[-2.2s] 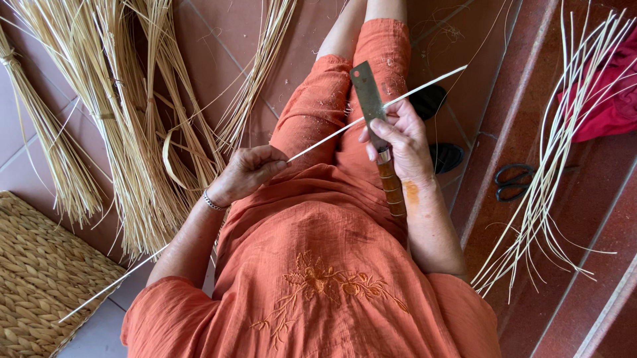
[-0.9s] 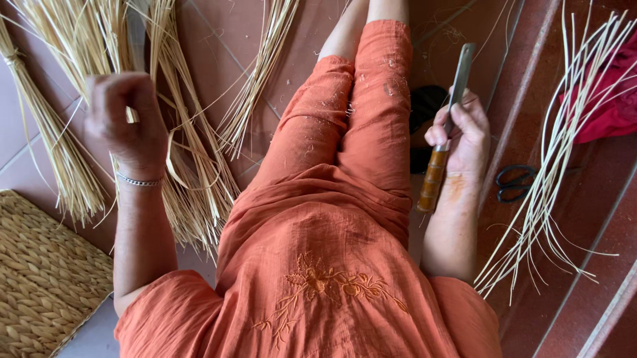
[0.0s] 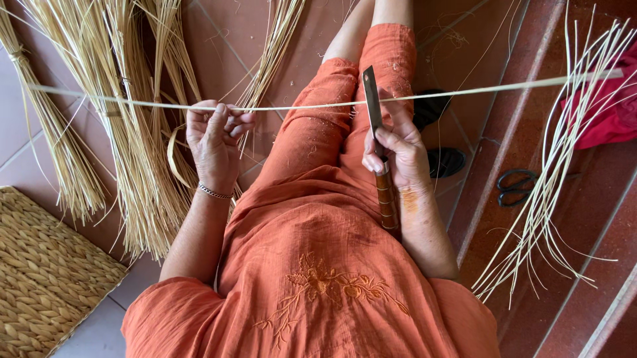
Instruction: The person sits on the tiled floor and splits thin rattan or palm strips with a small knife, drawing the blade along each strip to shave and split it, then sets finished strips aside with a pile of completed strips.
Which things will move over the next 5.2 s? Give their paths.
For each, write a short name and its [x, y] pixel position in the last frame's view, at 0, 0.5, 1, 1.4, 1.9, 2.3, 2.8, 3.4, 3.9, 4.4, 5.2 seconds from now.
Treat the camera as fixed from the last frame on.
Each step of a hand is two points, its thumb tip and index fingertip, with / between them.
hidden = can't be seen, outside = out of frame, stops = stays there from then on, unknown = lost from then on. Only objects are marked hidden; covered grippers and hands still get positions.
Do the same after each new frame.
small cleaver knife with wooden handle: [379, 147] [396, 153] [436, 138] [437, 135] [389, 143] [401, 146] [396, 144] [404, 168] [413, 174] stops
long thin pale rattan strip: [309, 106] [315, 99] [320, 89] [314, 77] [290, 85] [269, 93] [240, 104] [268, 83] [279, 84] stops
left hand: [216, 106]/[215, 104] [194, 94]/[192, 85] [186, 82]/[184, 74] [137, 73]/[127, 66] outside [106, 19]/[85, 26] [337, 122]/[338, 116] [376, 141]/[381, 135] [381, 143]/[382, 141] stops
right hand: [380, 131]/[379, 90] [405, 130]/[395, 89] [452, 118]/[445, 79] [454, 111]/[446, 76] [391, 126]/[389, 87] [418, 125]/[406, 95] [416, 143]/[397, 111] [425, 178]/[388, 134] [435, 179]/[395, 141] stops

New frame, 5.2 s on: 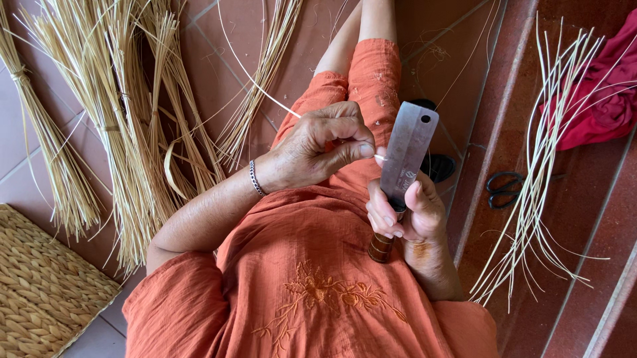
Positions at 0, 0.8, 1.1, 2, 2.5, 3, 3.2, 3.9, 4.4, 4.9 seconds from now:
small cleaver knife with wooden handle: [400, 181] [394, 181] [392, 177] [394, 175] [395, 178] [390, 175] [399, 169] [392, 177] [390, 176] [385, 169]
long thin pale rattan strip: [271, 98] [270, 103] [270, 109] [270, 105] [264, 109] [264, 113] [257, 116] [259, 112] [260, 117] [260, 122]
left hand: [371, 156]/[373, 154] [371, 162]/[367, 156] [369, 159]/[363, 154] [367, 162]/[357, 154] [367, 164]/[356, 155] [369, 165]/[357, 156] [361, 159]/[357, 152] [356, 161]/[353, 156] stops
right hand: [422, 186]/[382, 154] [415, 184]/[380, 157] [413, 179]/[378, 155] [415, 177]/[375, 153] [415, 185]/[372, 154] [412, 179]/[373, 158] [418, 174]/[374, 150] [415, 174]/[368, 155] [410, 174]/[368, 156] [406, 170]/[368, 157]

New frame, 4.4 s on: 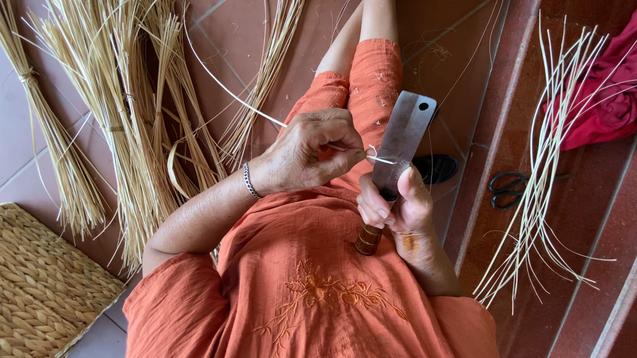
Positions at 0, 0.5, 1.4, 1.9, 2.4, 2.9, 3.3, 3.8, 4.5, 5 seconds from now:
small cleaver knife with wooden handle: [393, 173] [389, 166] [397, 160] [405, 156] [397, 159] [395, 154] [395, 158] [390, 153] stops
long thin pale rattan strip: [261, 112] [261, 118] [256, 114] [250, 120] [255, 114] [255, 118] [255, 122] [253, 124] [258, 119] [264, 110]
left hand: [357, 158]/[355, 155] [361, 157]/[355, 154] [361, 148]/[358, 147] [365, 146]/[369, 139] [362, 146]/[362, 139] [362, 145]/[360, 139] [364, 150]/[356, 143] [364, 148]/[358, 141] [362, 142]/[354, 138] [344, 140]/[350, 142]
right hand: [414, 171]/[370, 153] [410, 167]/[370, 154] [422, 158]/[375, 142] [427, 155]/[381, 136] [422, 160]/[382, 137] [419, 153]/[381, 136] [418, 157]/[378, 143] [416, 146]/[375, 143] [415, 142]/[375, 139] [417, 135]/[383, 140]

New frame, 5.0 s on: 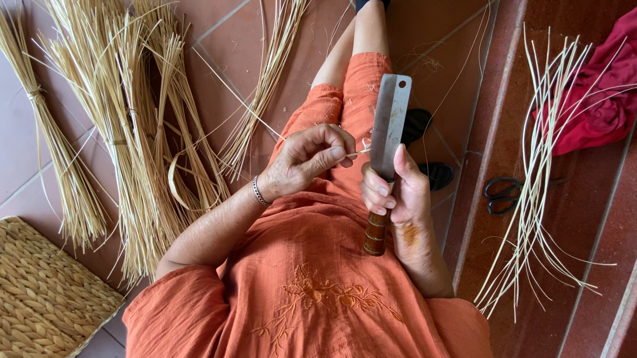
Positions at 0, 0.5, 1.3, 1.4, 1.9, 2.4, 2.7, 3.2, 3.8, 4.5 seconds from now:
small cleaver knife with wooden handle: [384, 163] [380, 162] [389, 165] [393, 166] [382, 177] [378, 175] [372, 173] [376, 175] [367, 177] [444, 183]
long thin pale rattan strip: [264, 123] [261, 149] [268, 146] [266, 155] [258, 157] [257, 148] [258, 148] [255, 148] [255, 152] [262, 141]
left hand: [339, 151]/[345, 153] [355, 167]/[357, 149] [347, 176]/[356, 152] [348, 175]/[358, 154] [351, 170]/[351, 165] [352, 164]/[343, 164] [352, 163]/[347, 160] [342, 163]/[339, 160] [345, 166]/[341, 164] [351, 128]/[342, 128]
right hand: [408, 146]/[376, 150] [401, 160]/[372, 153] [414, 155]/[374, 154] [416, 155]/[375, 153] [404, 166]/[364, 160] [400, 164]/[361, 161] [394, 162]/[360, 163] [399, 161]/[354, 160] [389, 164]/[357, 174] [468, 192]/[422, 129]

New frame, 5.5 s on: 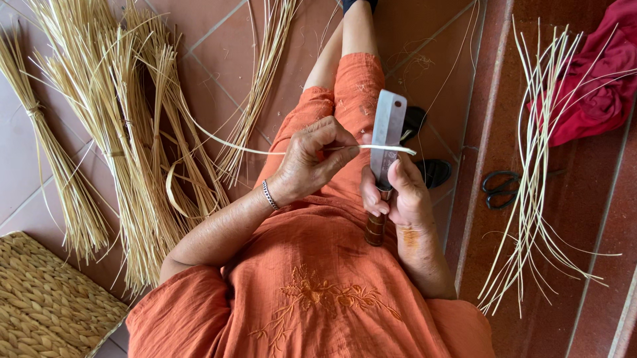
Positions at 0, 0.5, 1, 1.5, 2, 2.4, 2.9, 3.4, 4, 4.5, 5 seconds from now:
small cleaver knife with wooden handle: [383, 167] [386, 185] [362, 327] [380, 345] [423, 206] [403, 153] [477, 173] [382, 176] [381, 140] [397, 123] [350, 139]
long thin pale rattan strip: [264, 152] [267, 141] [273, 216] [276, 212] [319, 237] [322, 208] [324, 173] [324, 162] [312, 146] [303, 123] [323, 115]
left hand: [354, 153]/[351, 149] [353, 173]/[347, 168] [316, 274]/[321, 267] [314, 308]/[323, 282] [329, 275]/[341, 253] [309, 218]/[319, 210] [321, 175]/[324, 170] [322, 165]/[320, 162] [307, 136]/[298, 147] [286, 121]/[294, 131] [312, 118]/[313, 117]
right hand: [401, 163]/[365, 139] [408, 175]/[363, 173] [403, 300]/[354, 300] [417, 322]/[349, 333] [449, 217]/[386, 213] [427, 142]/[374, 142] [485, 164]/[414, 124] [406, 164]/[357, 163] [400, 115]/[362, 114] [422, 99]/[386, 92] [360, 124]/[339, 123]

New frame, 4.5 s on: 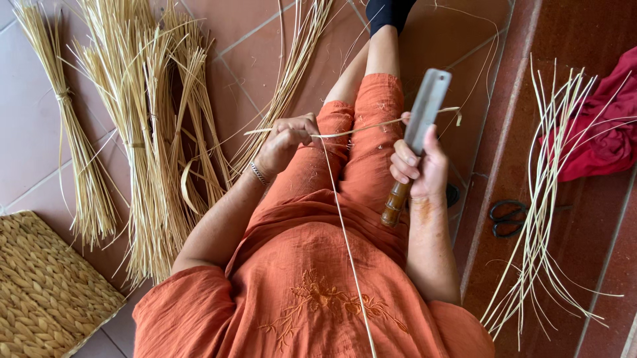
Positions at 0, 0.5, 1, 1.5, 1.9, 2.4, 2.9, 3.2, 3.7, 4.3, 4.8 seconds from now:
small cleaver knife with wooden handle: [414, 147] [369, 157] [376, 144] [398, 130] [396, 136] [344, 205] [319, 281] [407, 217] [422, 163] [425, 127] [451, 129]
long thin pale rattan strip: [323, 137] [344, 132] [340, 122] [366, 108] [377, 111] [331, 203] [300, 265] [345, 218] [339, 177] [320, 139] [324, 123]
left hand: [307, 133]/[313, 143] [332, 133]/[333, 133] [340, 110]/[329, 123] [353, 108]/[352, 108] [366, 113]/[362, 110] [322, 173]/[315, 168] [351, 169]/[352, 161] [323, 192]/[332, 185] [329, 167]/[327, 170] [318, 122]/[302, 141] [317, 129]/[322, 135]
right hand: [440, 127]/[406, 116] [381, 144]/[360, 141] [394, 118]/[362, 134] [420, 103]/[380, 108] [422, 115]/[376, 109] [380, 213]/[332, 222] [364, 280]/[307, 264] [426, 223]/[361, 219] [446, 161]/[392, 150] [451, 111]/[409, 105] [475, 119]/[427, 92]

